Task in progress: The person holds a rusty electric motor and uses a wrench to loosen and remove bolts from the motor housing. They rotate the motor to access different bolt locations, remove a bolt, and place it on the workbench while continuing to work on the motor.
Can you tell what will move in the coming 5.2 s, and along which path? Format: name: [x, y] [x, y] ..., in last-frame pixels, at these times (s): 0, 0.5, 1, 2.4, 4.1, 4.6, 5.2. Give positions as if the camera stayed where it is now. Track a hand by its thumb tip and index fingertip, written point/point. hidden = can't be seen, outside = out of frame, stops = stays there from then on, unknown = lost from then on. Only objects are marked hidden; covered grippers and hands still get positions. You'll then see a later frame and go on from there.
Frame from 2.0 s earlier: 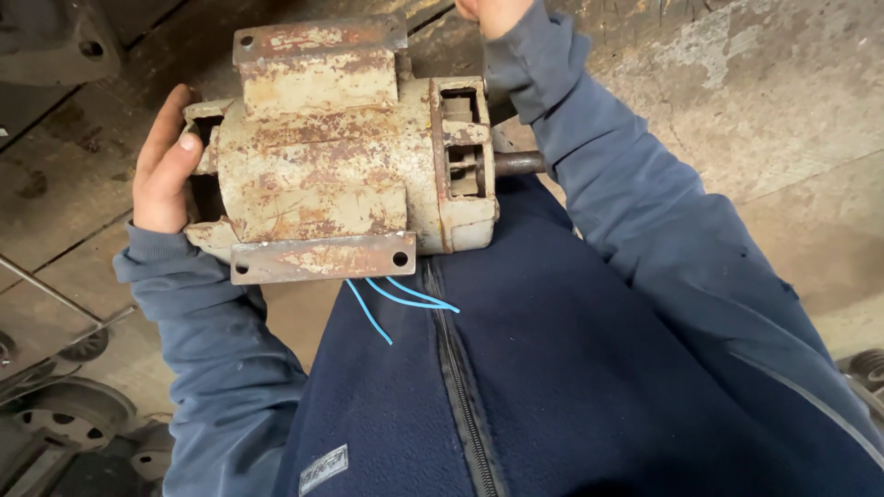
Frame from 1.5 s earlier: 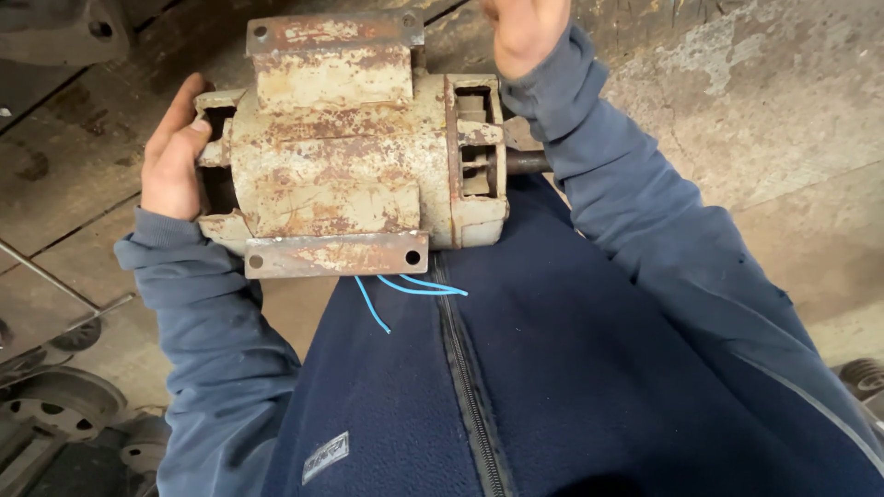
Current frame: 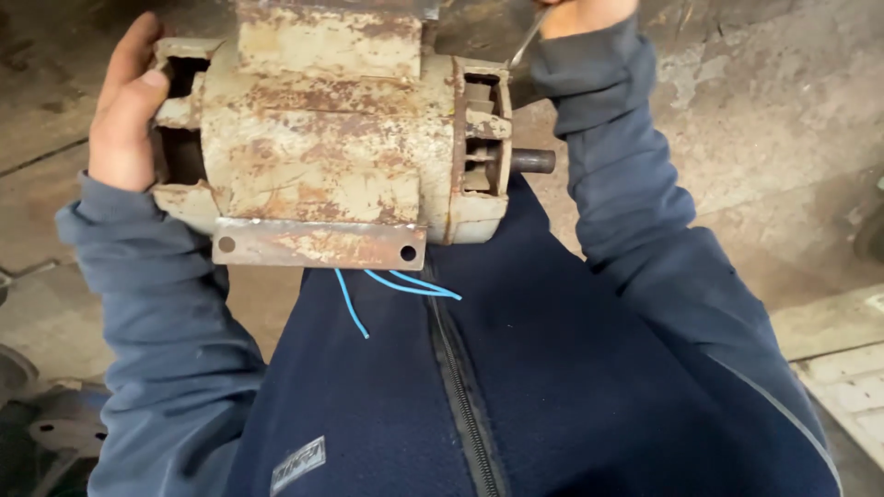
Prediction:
rusty electric motor: [331, 141] [350, 144] [381, 143] [306, 169] outside stops
T-handle socket wrench: [11, 270] [11, 270] [11, 270] [11, 270] [29, 132] [30, 89] outside
left hand: [154, 79]/[155, 18] [167, 39]/[174, 54] [206, 30]/[215, 34] [237, 38]/[285, 43] [76, 202]/[41, 204] outside outside

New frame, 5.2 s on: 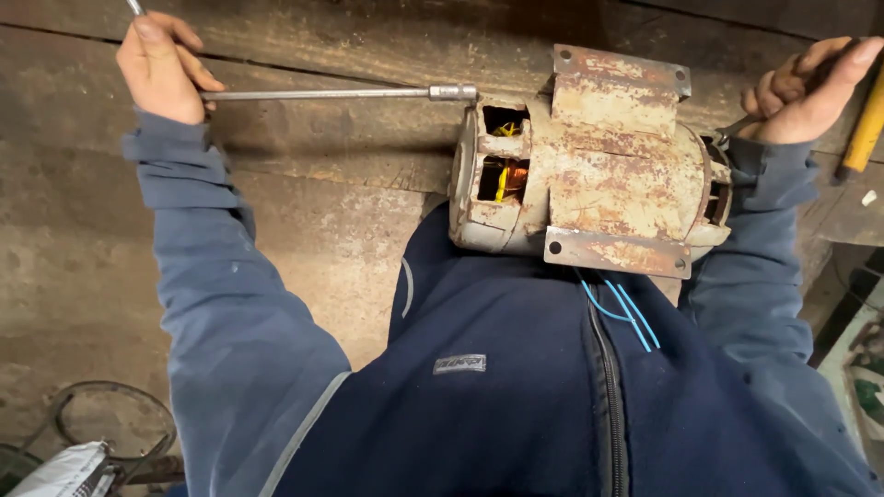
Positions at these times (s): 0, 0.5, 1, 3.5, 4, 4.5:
T-handle socket wrench: [325, 94] [321, 94] [318, 93] [195, 125] [237, 100] [277, 57]
left hand: [138, 27]/[190, 46] [131, 16]/[186, 37] outside/[189, 32] outside outside/[38, 66] outside

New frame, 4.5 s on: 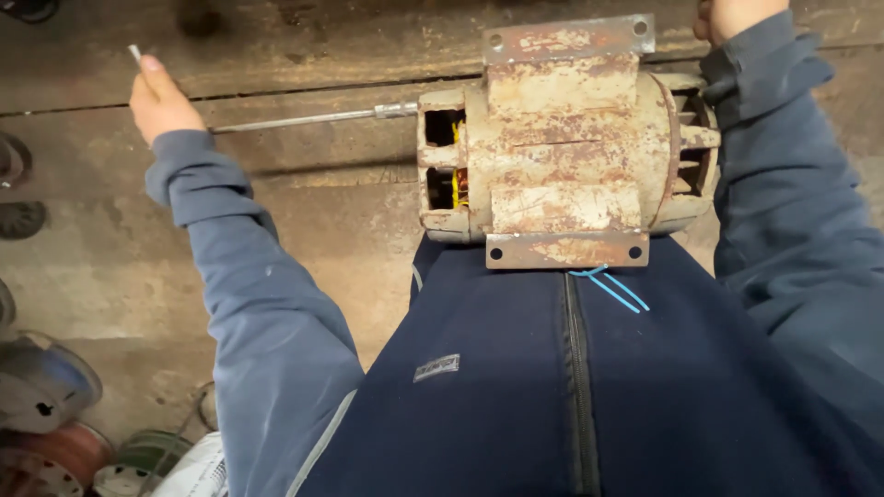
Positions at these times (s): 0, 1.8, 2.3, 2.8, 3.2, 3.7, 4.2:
T-handle socket wrench: [301, 120] [224, 226] [245, 222] [255, 213] [243, 186] [297, 69] [297, 69]
silver combination wrench: hidden hidden outside outside [779, 4] outside outside
left hand: [144, 59]/[163, 77] [67, 225]/[104, 237] [94, 215]/[129, 230] [117, 193]/[154, 211] [106, 214]/[128, 215] [439, 75]/[444, 62] [436, 89]/[439, 83]

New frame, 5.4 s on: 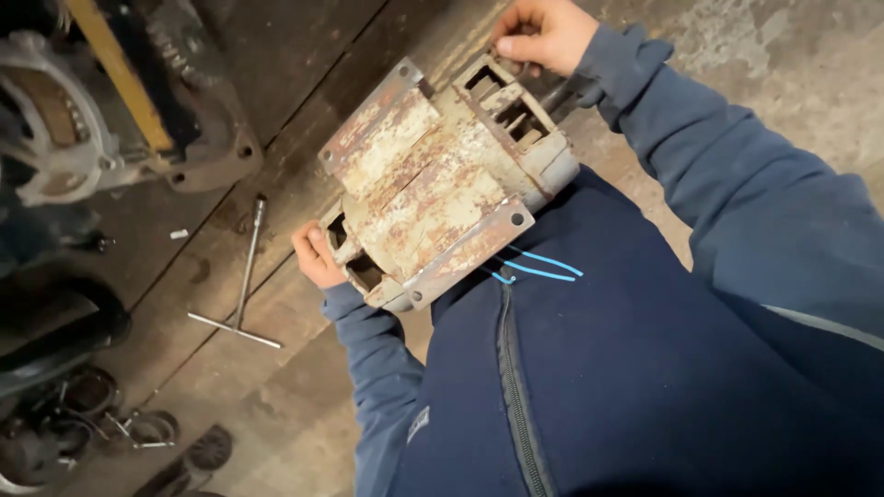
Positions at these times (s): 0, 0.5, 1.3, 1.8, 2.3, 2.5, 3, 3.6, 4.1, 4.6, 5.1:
rusty electric motor: [445, 186] [445, 186] [445, 186] [445, 186] [445, 186] [445, 186] [445, 186] [445, 186] [445, 186] [445, 186] [311, 255]
long thin through-bolt: hidden hidden [305, 101] [167, 116] [258, 226] [280, 232] [303, 240] [319, 245] [309, 249] hidden hidden
small rusty nut: [495, 52] [497, 53] [579, 13] outside [360, 178] [378, 184] hidden hidden hidden hidden hidden
left hand: [311, 230]/[317, 226] [304, 224]/[305, 213] [283, 112]/[283, 101] [104, 159]/[99, 166] [185, 265]/[158, 267] [201, 270]/[180, 270] [220, 272]/[196, 272] [226, 284]/[197, 285] [236, 294]/[208, 297] [249, 320]/[195, 289] [279, 371]/[253, 313]
right hand: [501, 45]/[494, 41] [520, 42]/[513, 34] [672, 10]/outside [659, 8]/outside [391, 189]/[377, 173] [399, 200]/[393, 187] [403, 213]/[402, 191] [390, 241]/[406, 203] [409, 202]/[424, 197] [522, 74]/[511, 119] outside/[721, 13]

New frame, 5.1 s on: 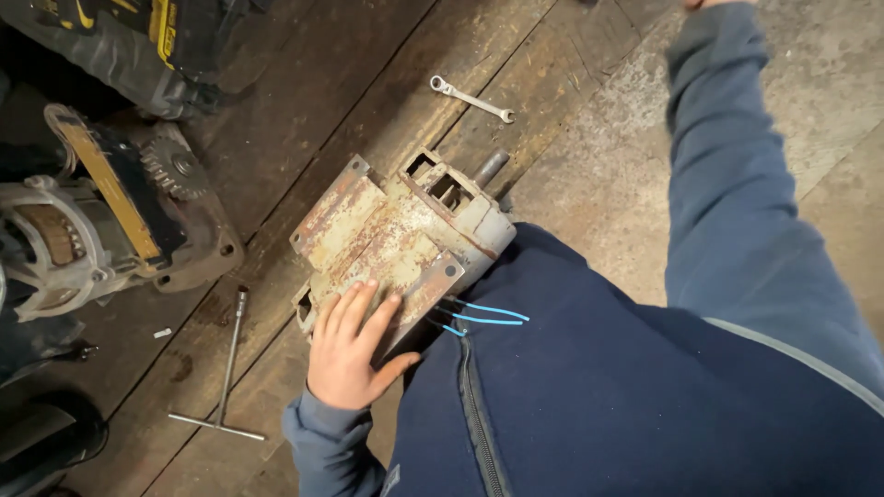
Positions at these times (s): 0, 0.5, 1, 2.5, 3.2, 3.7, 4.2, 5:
rusty electric motor: [403, 257] [385, 217] [400, 148] [439, 103] [449, 115] [421, 138] [423, 127] [456, 135]
left hand: [413, 351]/[389, 293] [386, 298]/[362, 248] [295, 164]/[288, 135] [314, 162]/[344, 133] [312, 144]/[295, 97] [272, 166]/[299, 129] [278, 145]/[305, 123] [300, 149]/[347, 121]
right hand: outside/[711, 0] [591, 37]/[580, 36] [566, 63]/[560, 53] [585, 3]/outside [572, 34]/[521, 36] [554, 57]/[520, 50] [554, 43]/[528, 25] [575, 78]/[573, 62]

